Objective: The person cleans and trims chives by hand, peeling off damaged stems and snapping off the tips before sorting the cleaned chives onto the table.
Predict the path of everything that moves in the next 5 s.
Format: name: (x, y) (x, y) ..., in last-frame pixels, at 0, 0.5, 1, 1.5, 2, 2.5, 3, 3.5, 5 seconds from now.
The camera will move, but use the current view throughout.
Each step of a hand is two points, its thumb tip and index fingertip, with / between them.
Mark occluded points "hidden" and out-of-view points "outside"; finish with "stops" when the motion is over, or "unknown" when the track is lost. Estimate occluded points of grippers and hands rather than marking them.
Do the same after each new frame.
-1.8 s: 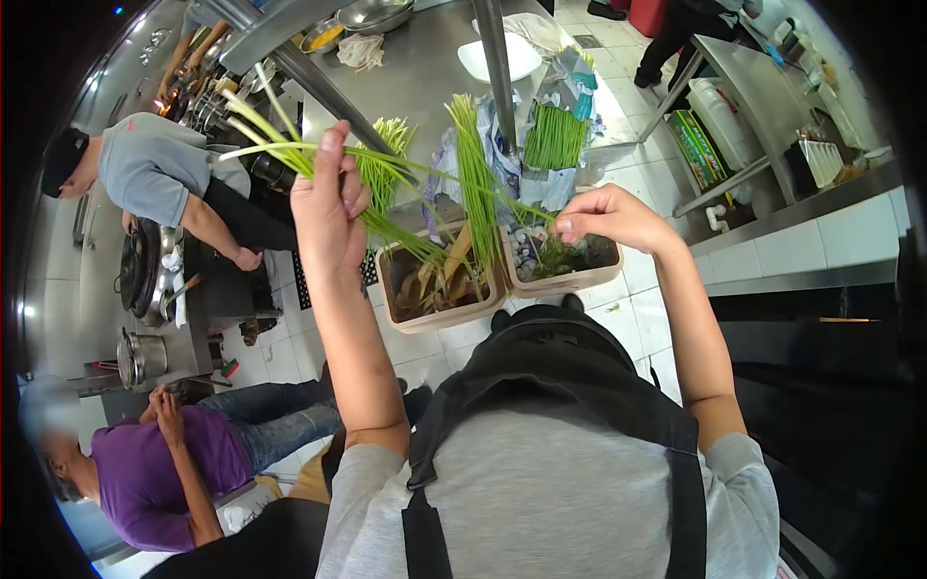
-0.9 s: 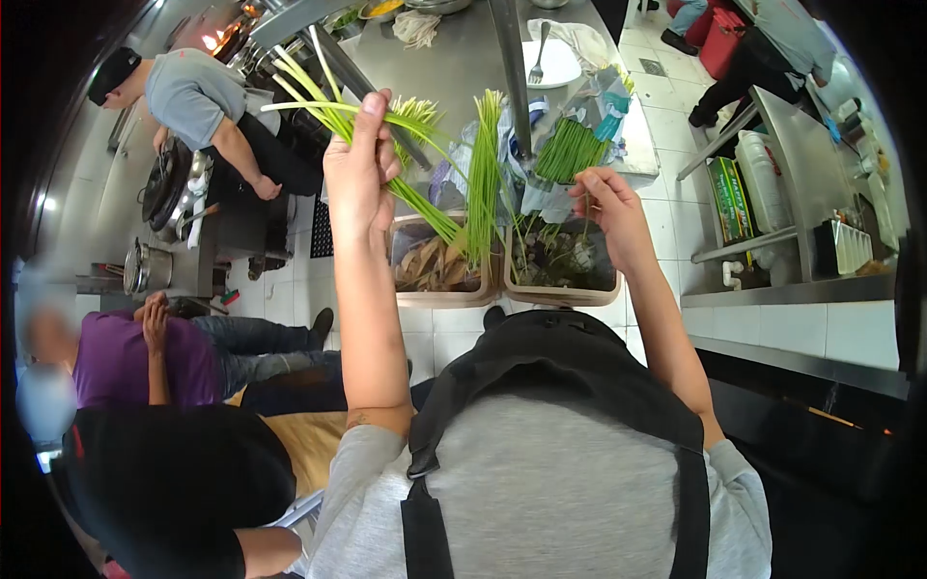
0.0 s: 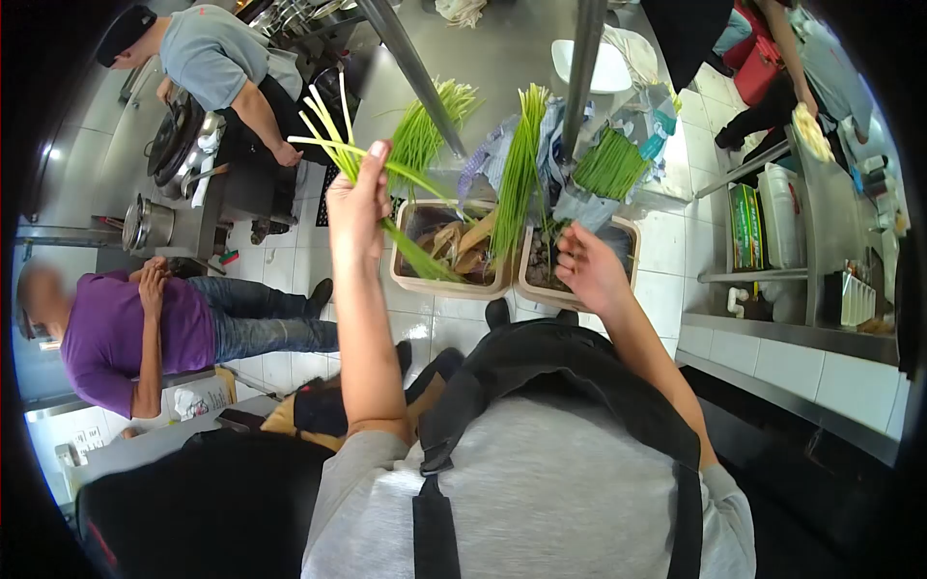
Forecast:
small bunch of green chives: (369, 195) (386, 99) (302, 161) (566, 90) (703, 143) (684, 152) (677, 172) (680, 179) (648, 169)
left hand: (380, 146)/(390, 153) (414, 100)/(386, 112) (260, 127)/(278, 97) (565, 47)/(599, 31) (726, 127)/(740, 128) (701, 135)/(711, 137) (699, 143)/(707, 145) (704, 155)/(709, 155) (673, 148)/(675, 145)
right hand: (579, 225)/(569, 236) (611, 266)/(608, 269) (641, 207)/(638, 222) (627, 185)/(615, 175) (687, 200)/(693, 178) (694, 221)/(696, 197) (695, 247)/(692, 232) (678, 232)/(678, 226) (650, 222)/(652, 210)

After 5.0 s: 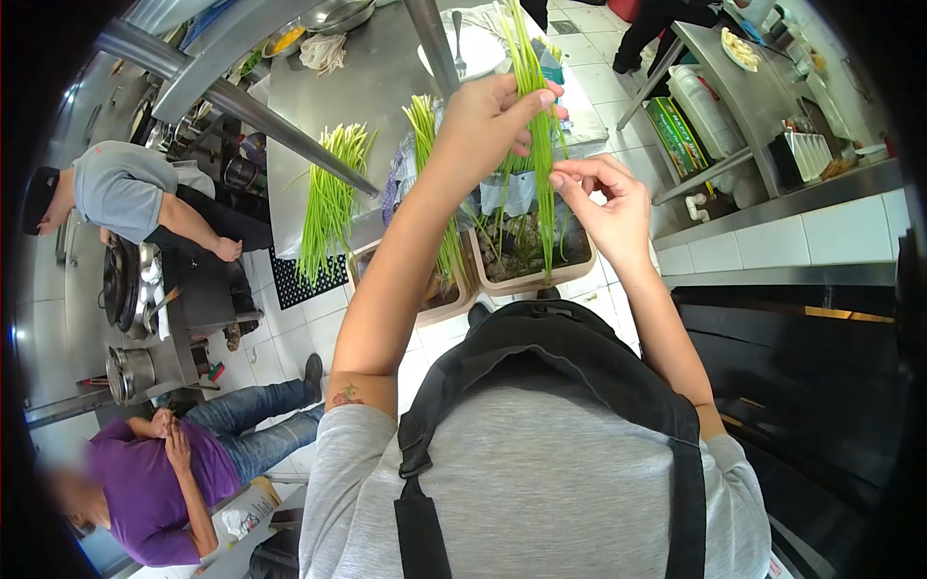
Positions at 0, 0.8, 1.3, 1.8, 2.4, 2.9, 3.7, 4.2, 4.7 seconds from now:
small bunch of green chives: (539, 130) (540, 117) (578, 105) (548, 90) (550, 110) (539, 120) (496, 114) (487, 121) (521, 133)
thin damaged chive leaf: hidden hidden hidden hidden hidden (605, 156) (599, 59) (621, 200) hidden
left hand: (551, 99)/(555, 94) (530, 67)/(543, 66) (555, 41)/(569, 43) (553, 67)/(554, 62) (543, 78)/(547, 77) (552, 92)/(558, 97) (522, 105)/(534, 108) (506, 116)/(517, 112) (551, 134)/(560, 129)
right hand: (564, 180)/(561, 167) (605, 156)/(596, 159) (571, 146)/(537, 161) (576, 136)/(591, 108) (580, 132)/(559, 127) (575, 100)/(565, 88) (632, 62)/(630, 63) (637, 141)/(630, 138) (574, 115)/(568, 95)

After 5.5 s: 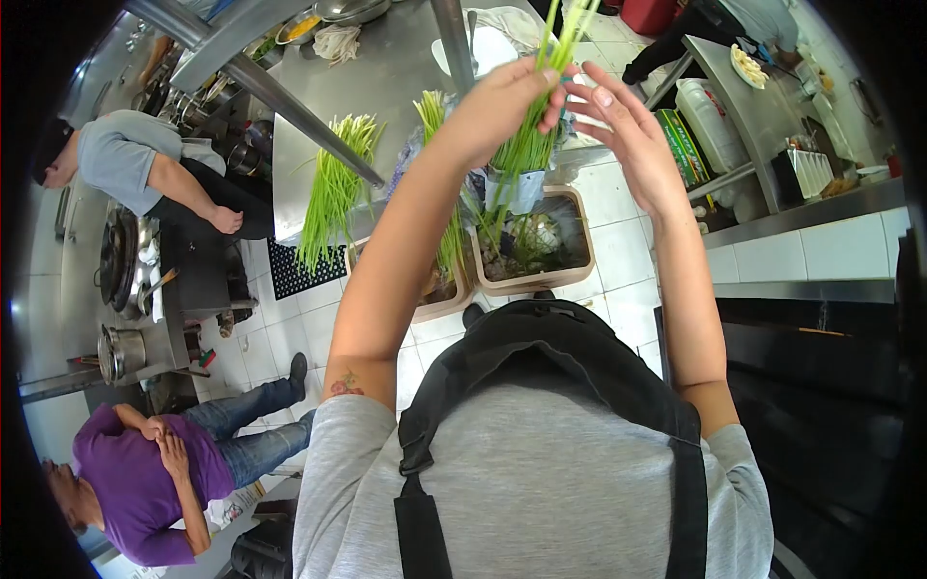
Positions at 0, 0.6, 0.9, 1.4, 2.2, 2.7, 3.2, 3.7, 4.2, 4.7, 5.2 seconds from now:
small bunch of green chives: (539, 101) (587, 126) (576, 125) (555, 125) (452, 242) (538, 329) (524, 332) (532, 345) (557, 338) (584, 203) (435, 179)
single green chive stalk: hidden hidden hidden hidden hidden hidden (551, 296) (542, 295) (635, 273) (622, 191) (458, 167)
left hand: (558, 76)/(579, 81) (604, 52)/(608, 54) (611, 58)/(610, 65) (588, 63)/(592, 68) (458, 240)/(467, 253) (541, 334)/(531, 335) (526, 336)/(523, 334) (531, 348)/(535, 342) (560, 343)/(565, 335) (601, 199)/(610, 195) (428, 149)/(454, 136)
right hand: (600, 94)/(586, 72) (594, 133)/(567, 132) (583, 140)/(555, 134) (625, 125)/(599, 147) (582, 315)/(583, 316) (586, 342)/(586, 343) (565, 312)/(561, 317) (554, 298)/(550, 302) (631, 276)/(631, 276) (628, 204)/(623, 201) (504, 206)/(496, 198)

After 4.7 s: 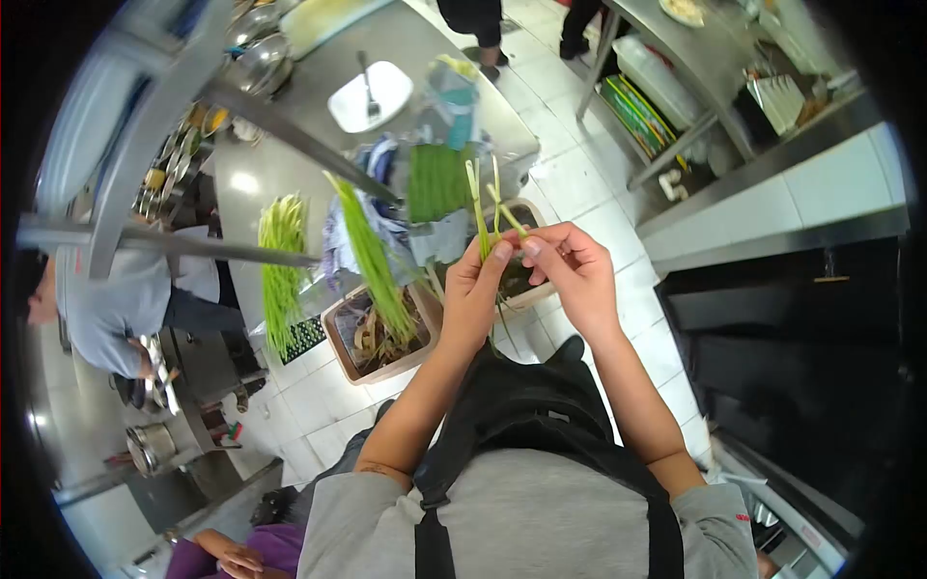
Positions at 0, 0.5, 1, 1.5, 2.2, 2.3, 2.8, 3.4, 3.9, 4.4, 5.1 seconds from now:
small bunch of green chives: (485, 253) (309, 294) (297, 267) (304, 243) (288, 252) (262, 254) (321, 262) (346, 225) (345, 203) (471, 171) (548, 143)
single green chive stalk: (519, 232) (328, 272) hidden hidden hidden hidden hidden hidden hidden hidden hidden
left hand: (501, 244)/(518, 230) (282, 277)/(308, 248) (230, 236)/(253, 198) (207, 207)/(221, 167) (191, 226)/(205, 183) (200, 248)/(216, 206) (265, 246)/(295, 209) (93, 313)/(93, 298) unknown
right hand: (531, 244)/(526, 241) (379, 302)/(377, 289) (530, 239)/(528, 228) (476, 246)/(460, 254) (438, 229)/(424, 220) (454, 216)/(443, 194) (363, 298)/(341, 252) (351, 244)/(333, 234) (350, 222)/(334, 206) (462, 174)/(441, 158) (538, 142)/(521, 122)

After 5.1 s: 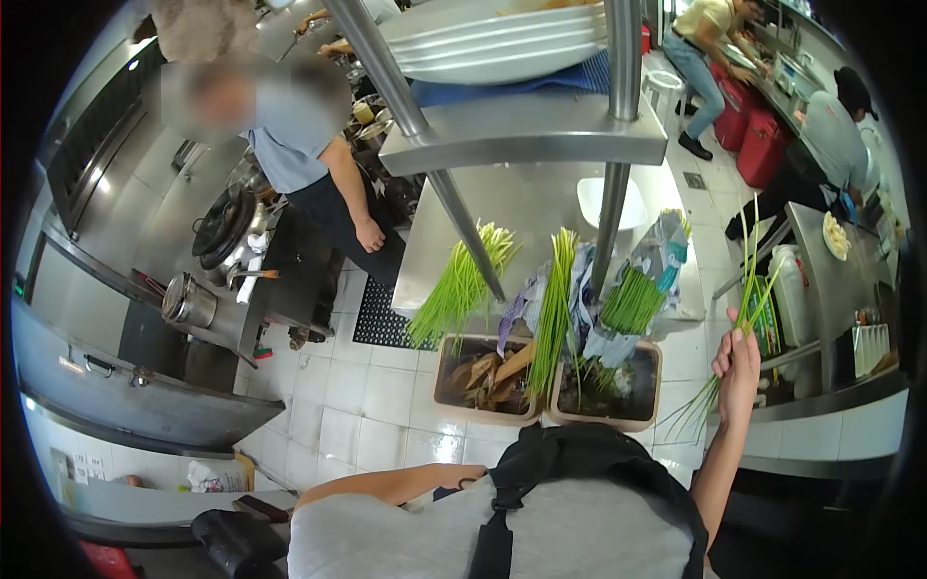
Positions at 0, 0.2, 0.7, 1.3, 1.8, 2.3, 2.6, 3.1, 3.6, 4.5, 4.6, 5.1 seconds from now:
small bunch of green chives: (740, 333) (731, 337) (640, 318) (605, 315) (579, 288) (586, 285) (578, 283) (556, 279) (521, 281) (487, 290) (492, 299) (480, 289)
left hand: (512, 491)/(513, 494) (507, 497)/(509, 499) (635, 331)/(646, 303) (600, 300)/(616, 301) (565, 274)/(584, 271) (572, 266)/(592, 264) (565, 266)/(589, 266) (549, 270)/(571, 272) (503, 275)/(527, 274) (467, 289)/(490, 295) (467, 296)/(489, 301) (444, 283)/(467, 285)
right hand: (738, 330)/(731, 310) (726, 330)/(719, 311) (662, 356)/(642, 342) (679, 385)/(666, 374) (733, 380)/(734, 366) (662, 387)/(673, 369) (656, 378)/(661, 360) (634, 374)/(638, 361) (598, 362)/(592, 358) (580, 351)/(572, 352) (595, 348)/(586, 348) (645, 373)/(654, 363)

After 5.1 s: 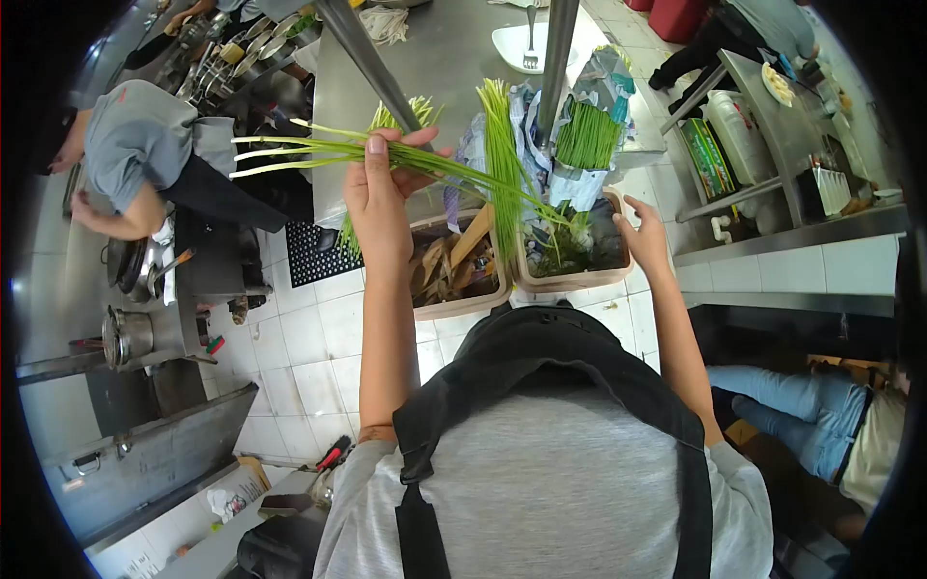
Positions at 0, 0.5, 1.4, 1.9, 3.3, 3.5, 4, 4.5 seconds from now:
small bunch of green chives: (413, 156) (466, 147) (465, 208) (440, 226) (392, 143) hidden hidden hidden
single green chive stalk: hidden hidden hidden hidden hidden hidden (496, 144) (489, 106)
left hand: (371, 140)/(402, 135) (478, 122)/(498, 123) (425, 186)/(441, 170) (387, 221)/(399, 200) (413, 144)/(365, 119) (391, 142)/(358, 129) (499, 122)/(482, 119) (486, 95)/(485, 91)
right hand: (625, 211)/(630, 199) (616, 223)/(622, 216) (611, 220)/(607, 237) (618, 250)/(605, 268) (628, 203)/(614, 212) (637, 241)/(635, 245) (628, 212)/(624, 208) (623, 174)/(611, 172)

